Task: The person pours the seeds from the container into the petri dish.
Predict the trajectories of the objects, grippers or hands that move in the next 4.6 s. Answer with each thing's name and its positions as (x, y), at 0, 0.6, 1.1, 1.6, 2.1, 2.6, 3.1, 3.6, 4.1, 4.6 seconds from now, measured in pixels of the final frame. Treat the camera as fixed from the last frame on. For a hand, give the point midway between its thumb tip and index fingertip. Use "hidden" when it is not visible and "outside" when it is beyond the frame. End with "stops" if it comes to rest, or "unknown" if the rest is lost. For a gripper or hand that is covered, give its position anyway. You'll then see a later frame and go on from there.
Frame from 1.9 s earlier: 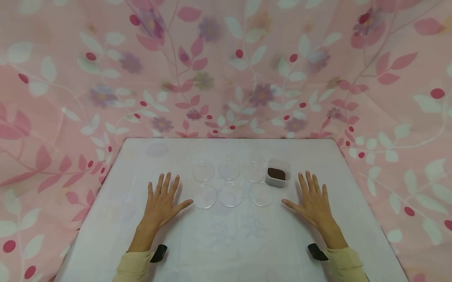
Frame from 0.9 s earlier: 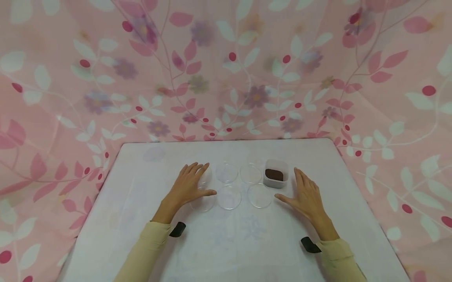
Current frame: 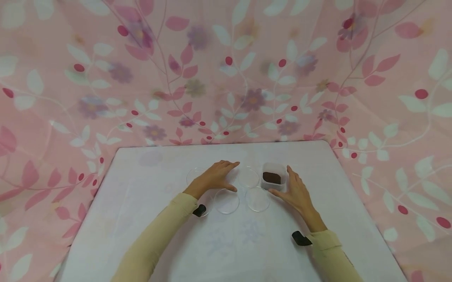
translucent square plastic seed container: (273, 176) (273, 176) (274, 176) (274, 176) (274, 176) (275, 175) (278, 172) (279, 167) (274, 166) (268, 166)
left hand: (237, 177) (245, 176) stops
right hand: (279, 180) (277, 178) (276, 178) (276, 179) (275, 178) (276, 178) (281, 174) (282, 169) (277, 167) (274, 167)

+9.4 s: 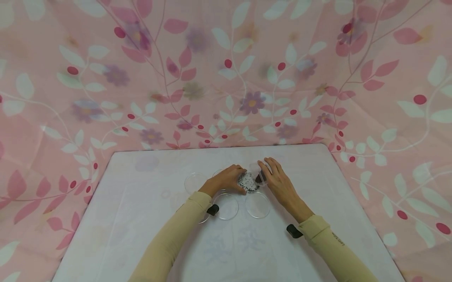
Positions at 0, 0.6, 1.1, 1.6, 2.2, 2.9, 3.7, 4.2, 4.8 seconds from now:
translucent square plastic seed container: (258, 173) (261, 173) (265, 172) (269, 173) (275, 173) (283, 175) stops
right hand: (263, 172) (267, 173) (271, 173) (274, 174) (278, 176) (285, 177) stops

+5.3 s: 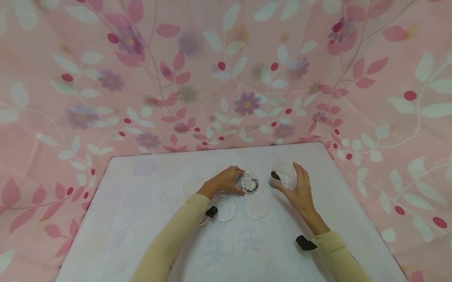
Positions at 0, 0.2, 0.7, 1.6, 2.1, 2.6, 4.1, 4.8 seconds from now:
clear round petri dish lid: (256, 206) (256, 206) (256, 206) (256, 205) (258, 199) (264, 184) (262, 178) (259, 179)
right hand: (284, 175) (277, 176) (257, 201) (256, 207) (257, 200) (263, 184) (263, 176) (260, 178)

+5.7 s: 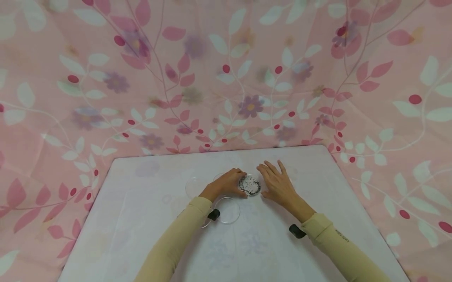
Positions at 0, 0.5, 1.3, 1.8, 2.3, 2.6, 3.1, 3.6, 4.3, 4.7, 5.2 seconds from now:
left hand: (246, 186) (246, 186) (246, 186) (241, 185) (237, 185) (236, 185) (233, 182) (220, 183) stops
right hand: (259, 181) (255, 181) (246, 183) (243, 184) (241, 185) (241, 185) (241, 186) (241, 186) (241, 186) (242, 186) (250, 175)

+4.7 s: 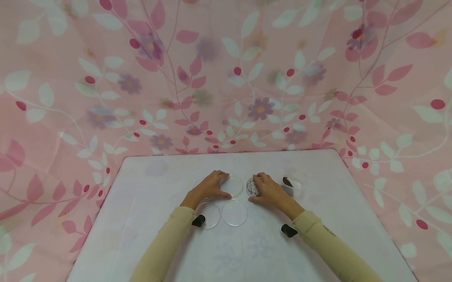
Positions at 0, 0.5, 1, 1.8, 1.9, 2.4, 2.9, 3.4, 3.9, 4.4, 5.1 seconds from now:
translucent square plastic seed container: (292, 183) (292, 183) (292, 183) (294, 183) (294, 183) (293, 184) (295, 182) (296, 180) (292, 176) (278, 172) (263, 171)
right hand: (250, 189) (259, 178) (299, 178) (299, 185) (299, 185) (298, 184) (299, 183) (299, 182) (295, 179) (281, 174) (264, 173)

